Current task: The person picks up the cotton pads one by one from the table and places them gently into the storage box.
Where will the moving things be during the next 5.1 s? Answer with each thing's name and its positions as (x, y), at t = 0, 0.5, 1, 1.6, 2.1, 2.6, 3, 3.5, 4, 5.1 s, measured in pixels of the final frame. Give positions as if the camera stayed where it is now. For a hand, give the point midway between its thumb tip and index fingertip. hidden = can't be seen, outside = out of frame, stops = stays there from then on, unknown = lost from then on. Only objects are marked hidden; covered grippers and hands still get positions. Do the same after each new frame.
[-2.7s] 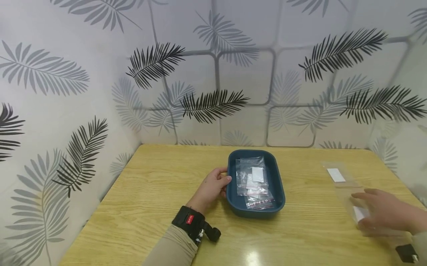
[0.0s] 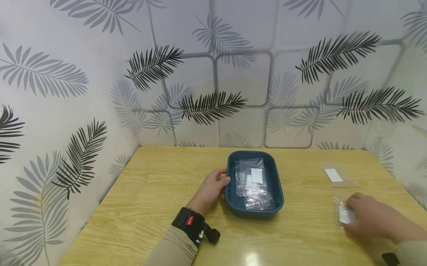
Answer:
white cotton pad in clear bag: (346, 214) (331, 200) (303, 179) (268, 168) (255, 169) (252, 184) stops
right hand: (337, 211) (323, 200) (297, 179) (266, 168) (254, 167) (252, 166) (254, 166) (269, 162) (294, 166) (328, 174)

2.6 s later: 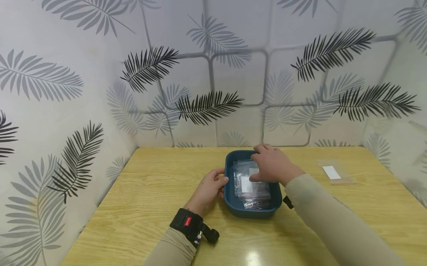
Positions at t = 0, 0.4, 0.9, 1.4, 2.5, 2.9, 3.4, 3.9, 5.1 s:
white cotton pad in clear bag: (332, 172) (332, 172) hidden hidden (331, 174) (332, 177) (333, 179) (329, 175) (284, 166)
right hand: (249, 166) (252, 165) (266, 161) (292, 164) (326, 172) (324, 175) (325, 179) (320, 175) (278, 167)

